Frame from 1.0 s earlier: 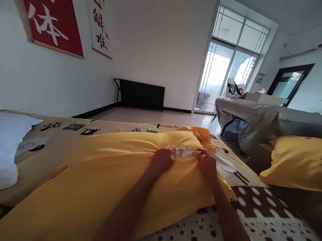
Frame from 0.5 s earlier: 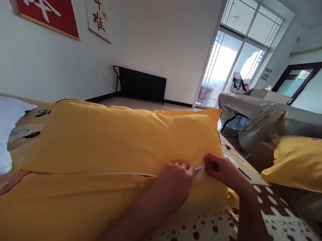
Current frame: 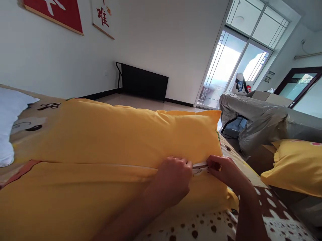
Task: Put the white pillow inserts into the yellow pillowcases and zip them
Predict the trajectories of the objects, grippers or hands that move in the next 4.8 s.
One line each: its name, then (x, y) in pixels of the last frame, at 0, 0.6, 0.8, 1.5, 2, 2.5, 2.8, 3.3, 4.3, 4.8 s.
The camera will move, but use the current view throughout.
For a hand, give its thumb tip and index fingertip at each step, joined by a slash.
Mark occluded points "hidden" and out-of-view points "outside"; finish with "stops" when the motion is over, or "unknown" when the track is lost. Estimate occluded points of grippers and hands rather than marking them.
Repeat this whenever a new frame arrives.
left hand: (183, 172)/(184, 178) (182, 169)/(182, 176) (182, 170)/(182, 176) (193, 169)/(199, 168) (207, 179)/(206, 184) (209, 176)/(208, 178) (209, 174)/(207, 177) (206, 173)/(206, 176) (202, 171)/(204, 177) (183, 168)/(187, 172)
right hand: (212, 169)/(211, 171) (205, 163)/(211, 172) (204, 164)/(208, 174) (207, 164)/(212, 171) (209, 170)/(217, 178) (212, 176)/(216, 183) (211, 176)/(214, 183) (213, 176)/(217, 182) (210, 173)/(206, 171) (212, 170)/(211, 170)

